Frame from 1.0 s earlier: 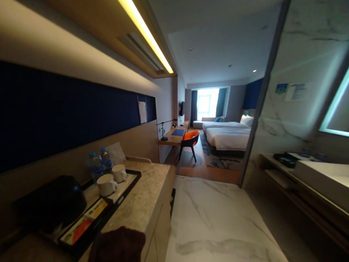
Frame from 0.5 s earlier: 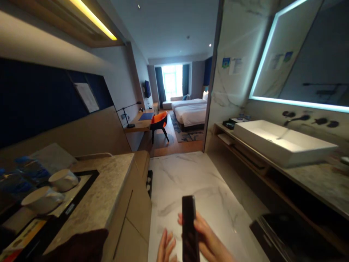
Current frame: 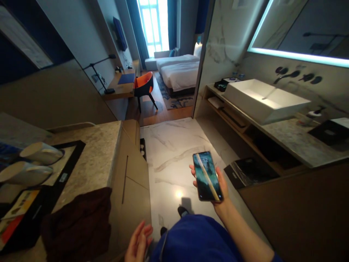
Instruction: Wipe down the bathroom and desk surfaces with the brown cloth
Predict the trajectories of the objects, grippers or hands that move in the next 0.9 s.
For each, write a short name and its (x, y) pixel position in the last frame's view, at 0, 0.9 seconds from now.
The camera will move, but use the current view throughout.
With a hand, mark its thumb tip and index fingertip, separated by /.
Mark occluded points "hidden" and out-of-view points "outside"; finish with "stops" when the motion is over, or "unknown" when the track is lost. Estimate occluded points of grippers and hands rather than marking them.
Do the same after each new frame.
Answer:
left hand: (143, 231)/(145, 222) (145, 220)/(148, 210)
right hand: (214, 167)/(198, 163) (207, 166)/(189, 162)

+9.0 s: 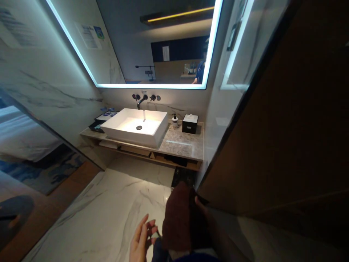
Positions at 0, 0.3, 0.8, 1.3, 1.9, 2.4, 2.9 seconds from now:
brown cloth: (183, 218) (184, 177) (188, 142) (187, 137) (172, 135) (169, 134) (166, 147)
left hand: (144, 222)/(147, 216) (100, 201)/(106, 202) (125, 146)/(129, 149) (140, 130)/(140, 129) (147, 130)/(148, 130) (145, 134)/(149, 131) (140, 132)/(144, 129)
right hand: (193, 197)/(177, 209) (190, 167)/(182, 168) (183, 150)/(188, 144) (182, 140)/(185, 138) (170, 141)/(171, 135) (167, 136)/(169, 132) (164, 147)/(165, 146)

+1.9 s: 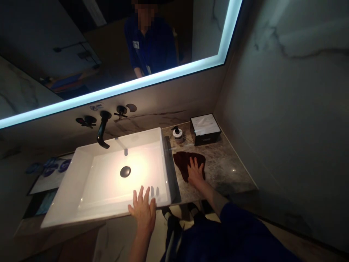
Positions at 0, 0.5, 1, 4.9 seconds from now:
brown cloth: (188, 164) (181, 162) (191, 194) (206, 140)
left hand: (149, 197)/(148, 188) (151, 209)/(154, 194) (142, 219)/(144, 205) (203, 122)/(197, 112)
right hand: (191, 178)/(186, 164) (179, 169)/(178, 159) (189, 196)/(187, 187) (210, 136)/(208, 137)

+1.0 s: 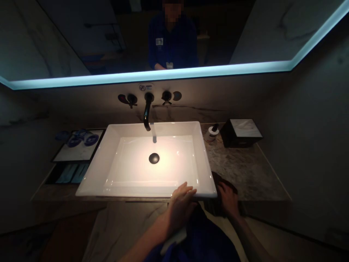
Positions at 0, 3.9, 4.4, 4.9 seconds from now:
brown cloth: (222, 191) (242, 142) (252, 142) (255, 124)
black tissue box: (242, 132) (245, 125) stops
left hand: (193, 203)/(195, 190) (246, 123)/(238, 113) stops
right hand: (221, 193)/(216, 184) (249, 138)/(243, 140) (261, 137)/(256, 138) (252, 119)/(248, 122)

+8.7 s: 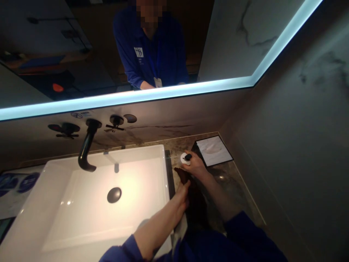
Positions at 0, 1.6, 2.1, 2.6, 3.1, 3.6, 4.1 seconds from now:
brown cloth: hidden hidden (194, 161) (192, 154) (189, 146) (183, 151) (196, 204)
black tissue box: (213, 151) (211, 152) (210, 150) (225, 155) stops
white soap dispenser with black pump: (186, 159) (242, 189) stops
right hand: (184, 164)/(184, 152) (222, 148)/(221, 145) (223, 148)/(222, 145) (237, 150)/(235, 149) (233, 150)/(235, 143) (174, 153)/(181, 142) (191, 210)/(182, 194)

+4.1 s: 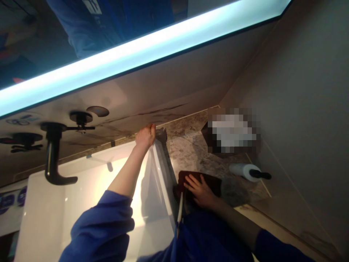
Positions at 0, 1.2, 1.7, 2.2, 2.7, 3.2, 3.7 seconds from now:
brown cloth: (198, 188) (191, 178) (191, 178) (191, 178) (191, 178) (191, 178) (195, 180)
black tissue box: (229, 133) (230, 130) (207, 131) (208, 132) (210, 135) stops
white soap dispenser with black pump: (248, 172) (248, 172) (248, 172) (248, 172) (218, 176) (177, 144) (178, 147)
left hand: (154, 125)/(154, 127) (211, 120)/(209, 116) (190, 125)/(189, 117) (191, 125)/(188, 117) (155, 145)/(158, 136) (152, 144)/(152, 135) (152, 144)/(151, 135)
right hand: (194, 195)/(184, 181) (256, 148)/(257, 133) (220, 147)/(222, 133) (268, 175)/(274, 156) (224, 179)/(220, 168) (177, 145)/(174, 140) (189, 199)/(184, 181)

